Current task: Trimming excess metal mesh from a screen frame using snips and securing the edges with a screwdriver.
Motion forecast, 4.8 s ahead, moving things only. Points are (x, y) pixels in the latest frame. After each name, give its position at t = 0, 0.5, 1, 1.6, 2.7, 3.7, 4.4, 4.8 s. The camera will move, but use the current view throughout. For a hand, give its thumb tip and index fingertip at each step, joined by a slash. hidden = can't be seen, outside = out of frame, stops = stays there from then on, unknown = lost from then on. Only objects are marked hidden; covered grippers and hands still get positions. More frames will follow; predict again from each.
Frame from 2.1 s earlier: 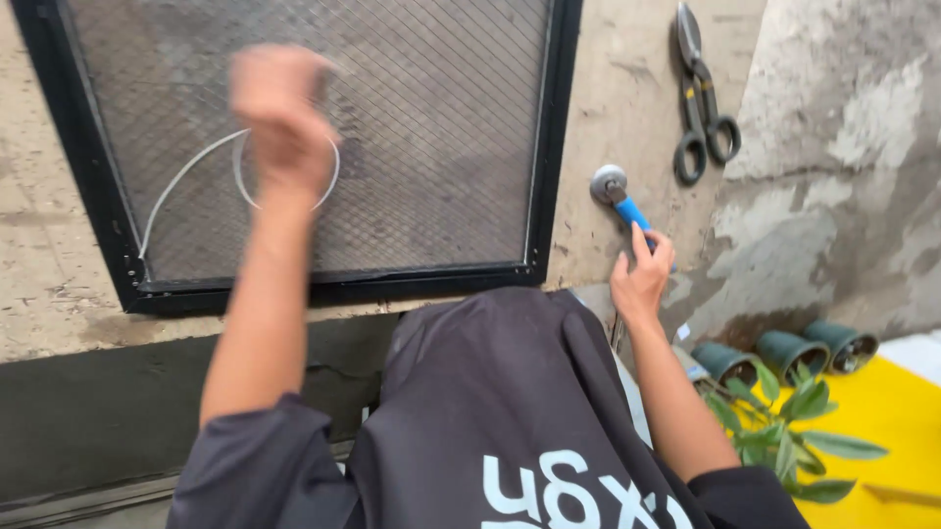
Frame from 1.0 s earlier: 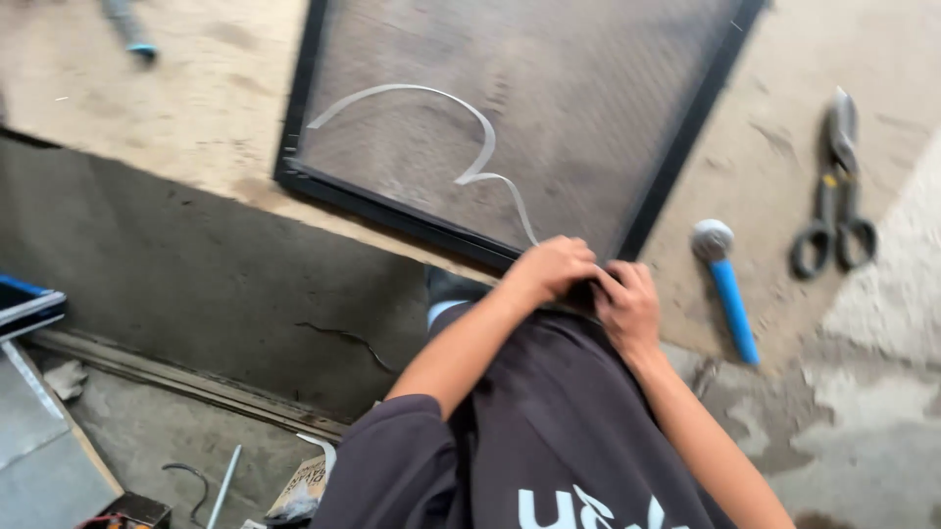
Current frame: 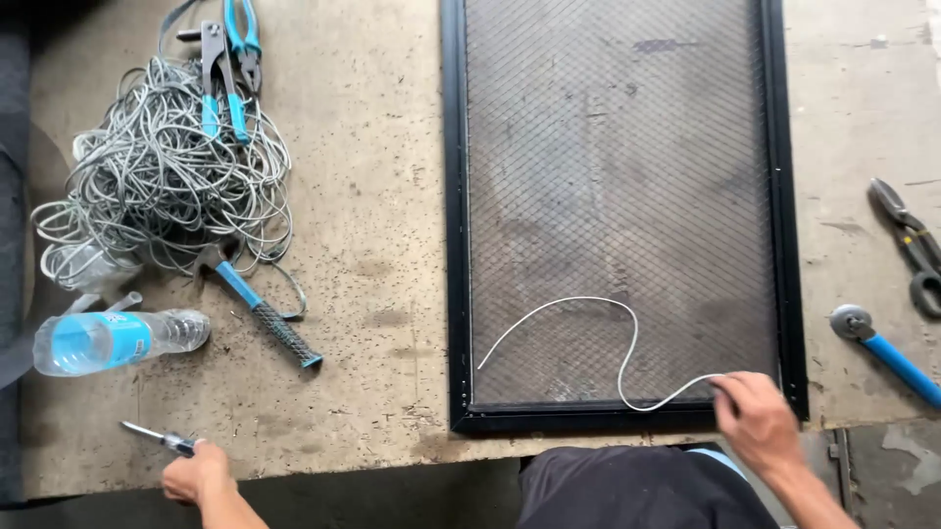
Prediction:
screwdriver with clear and black handle: (163, 438) (810, 412) outside (922, 420) (915, 408) (895, 392) (883, 400) (930, 402)
length of grey rubber spline cord: (635, 323) (681, 342) (640, 326) (638, 322) (639, 322) (647, 318) stops
left hand: (201, 445)/(197, 465) (749, 467)/(759, 446) (763, 379)/(764, 383) (764, 388)/(769, 395) (770, 390)/(777, 394) (797, 412)/(785, 391) (800, 415)/(782, 391) (786, 414)/(781, 392)
right hand: (720, 393)/(713, 378) (749, 438)/(746, 413) (930, 516)/(929, 484) (887, 451)/(875, 429) (888, 446)/(867, 422) (879, 444)/(862, 420) (851, 428)/(843, 425) (899, 429)/(883, 414)

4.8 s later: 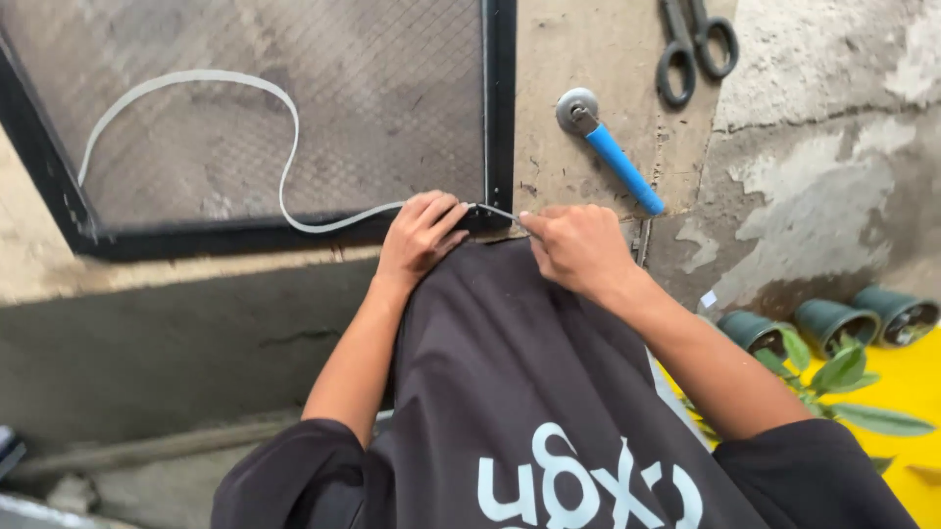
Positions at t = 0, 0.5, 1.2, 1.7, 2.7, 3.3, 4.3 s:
blue-handled spline roller: (609, 150) (609, 150) (609, 150) (609, 150) (532, 171) (506, 191) (496, 200)
screwdriver with clear and black handle: (522, 220) (515, 229) (496, 224) outside (554, 14) stops
length of grey rubber spline cord: (291, 109) (299, 117) (295, 116) (294, 111) (285, 195) (280, 210) (362, 222)
left hand: (470, 231)/(464, 208) (477, 235)/(467, 212) (472, 238)/(464, 210) (490, 221)/(483, 192) (316, 230)/(301, 240) (299, 220)/(304, 224) (302, 232)/(287, 232)
right hand: (537, 246)/(530, 231) (528, 249)/(515, 233) (512, 244)/(506, 241) (607, 51)/outside (525, 184)/(528, 172) (503, 202)/(513, 190) (508, 196)/(515, 196)

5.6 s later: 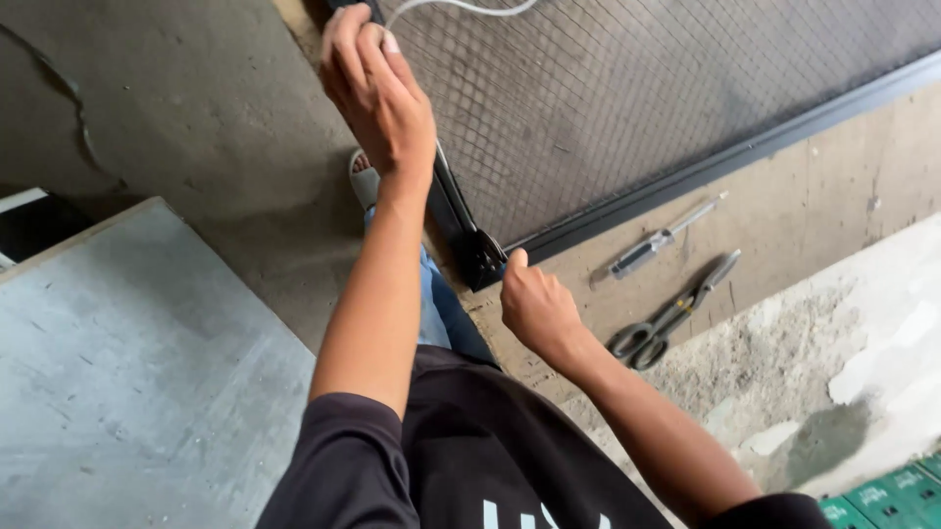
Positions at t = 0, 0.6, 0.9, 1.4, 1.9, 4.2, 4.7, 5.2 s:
blue-handled spline roller: (510, 270) (504, 256) (495, 251) (477, 215) (459, 173) (441, 83) (400, 5) outside
length of grey rubber spline cord: (404, 9) (423, 1) (425, 6) outside outside outside stops
right hand: (526, 284)/(519, 289) (520, 272)/(509, 269) (512, 261)/(503, 256) (496, 224)/(489, 211) (480, 199)/(474, 191) (451, 98)/(455, 93) (426, 16)/(418, 20) outside

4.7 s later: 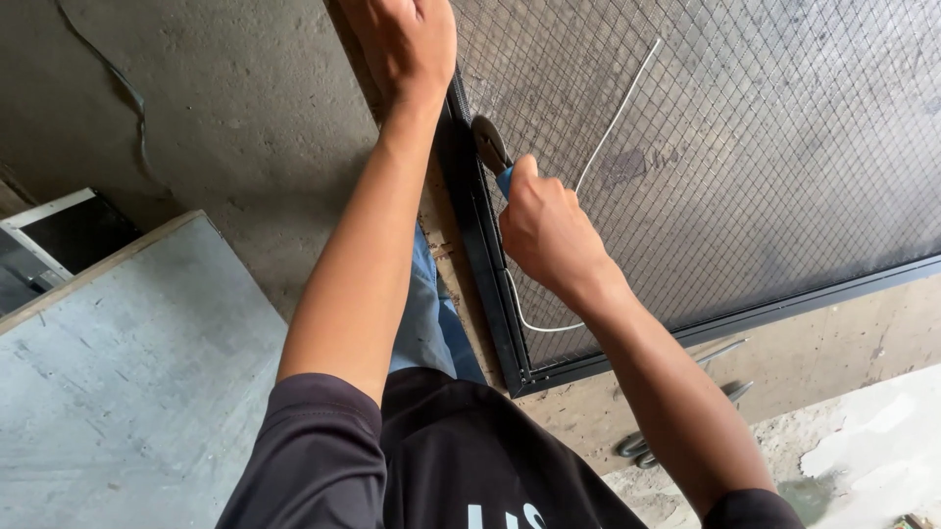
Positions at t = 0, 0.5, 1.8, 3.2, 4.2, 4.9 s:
blue-handled spline roller: (512, 188) (501, 141) (492, 92) (464, 1) (563, 444) (525, 307)
length of grey rubber spline cord: (579, 187) (579, 187) (579, 187) (579, 187) (596, 290) (483, 171)
right hand: (535, 205)/(527, 208) (515, 160)/(510, 155) (497, 102)/(495, 109) (491, 6)/(476, 20) (542, 429)/(549, 439) (538, 314)/(536, 322)

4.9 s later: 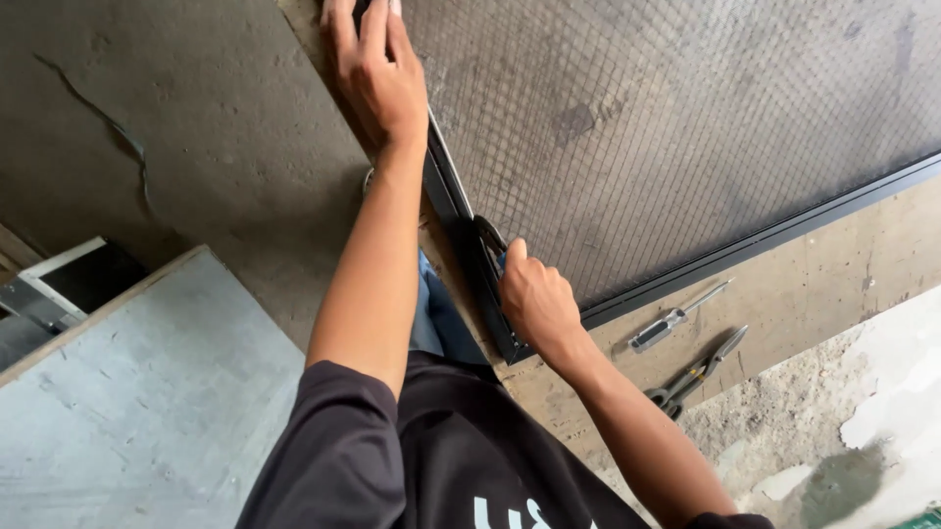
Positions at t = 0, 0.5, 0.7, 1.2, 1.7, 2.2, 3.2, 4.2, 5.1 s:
blue-handled spline roller: (506, 269) (497, 266) (482, 214) (456, 166) (434, 107) (497, 248) (408, 2) (511, 281) (588, 393)
length of grey rubber spline cord: (435, 129) (426, 116) (418, 94) (395, 3) outside outside outside outside outside
left hand: (384, 10)/outside (382, 9)/(386, 1) (382, 2)/outside (383, 1)/outside outside outside outside outside (544, 384)/(573, 355)
right hand: (519, 275)/(518, 282) (508, 265)/(502, 262) (500, 231)/(491, 222) (478, 175)/(468, 166) (446, 125)/(449, 107) (498, 253)/(502, 245) (409, 26)/(408, 8) (531, 286)/(524, 285) (582, 416)/(607, 392)

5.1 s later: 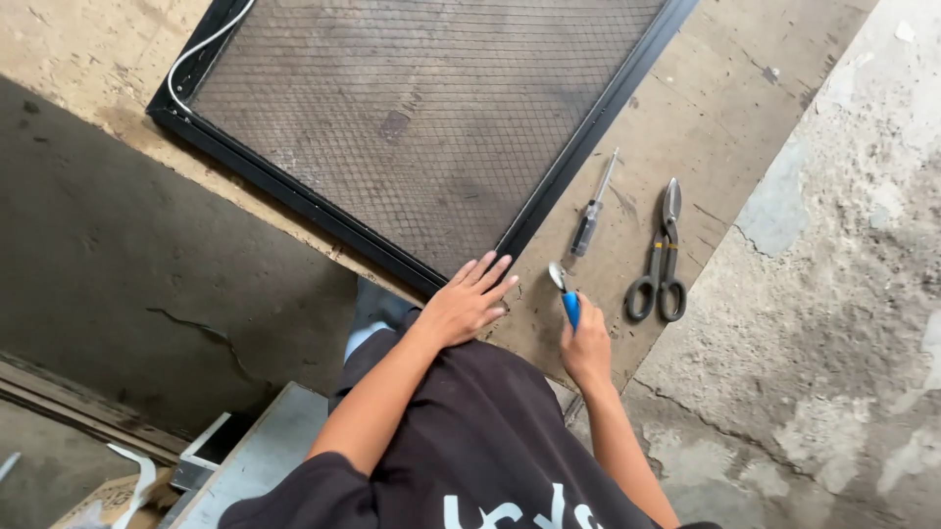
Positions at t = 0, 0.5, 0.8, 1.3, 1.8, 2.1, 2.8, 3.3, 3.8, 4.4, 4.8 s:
screwdriver with clear and black handle: (594, 207) (594, 207) (596, 215) (482, 354) (317, 319) (282, 275) (151, 110) (149, 105) (156, 97) (142, 80) (160, 91)
length of grey rubber spline cord: (174, 71) (174, 71) (174, 71) (174, 71) (174, 71) (174, 71) (124, 27) (110, 33) (113, 37) (105, 26) (31, 2)
left hand: (506, 314)/(514, 277) (478, 314)/(489, 288) (427, 250)/(442, 228) (376, 175)/(411, 159) outside outside (168, 96)/(168, 85) (174, 92)/(172, 91) (176, 94)/(177, 95) (169, 75)/(169, 81) (114, 36)/(125, 32)
right hand: (569, 328)/(579, 295) (590, 246)/(618, 220) (577, 241)/(605, 229) (450, 356)/(470, 354) (283, 333)/(291, 330) (257, 281)/(293, 286) (142, 120)/(161, 123) (142, 114)/(161, 120) (144, 106)/(157, 110) (133, 99)/(135, 103) (157, 118)/(178, 109)

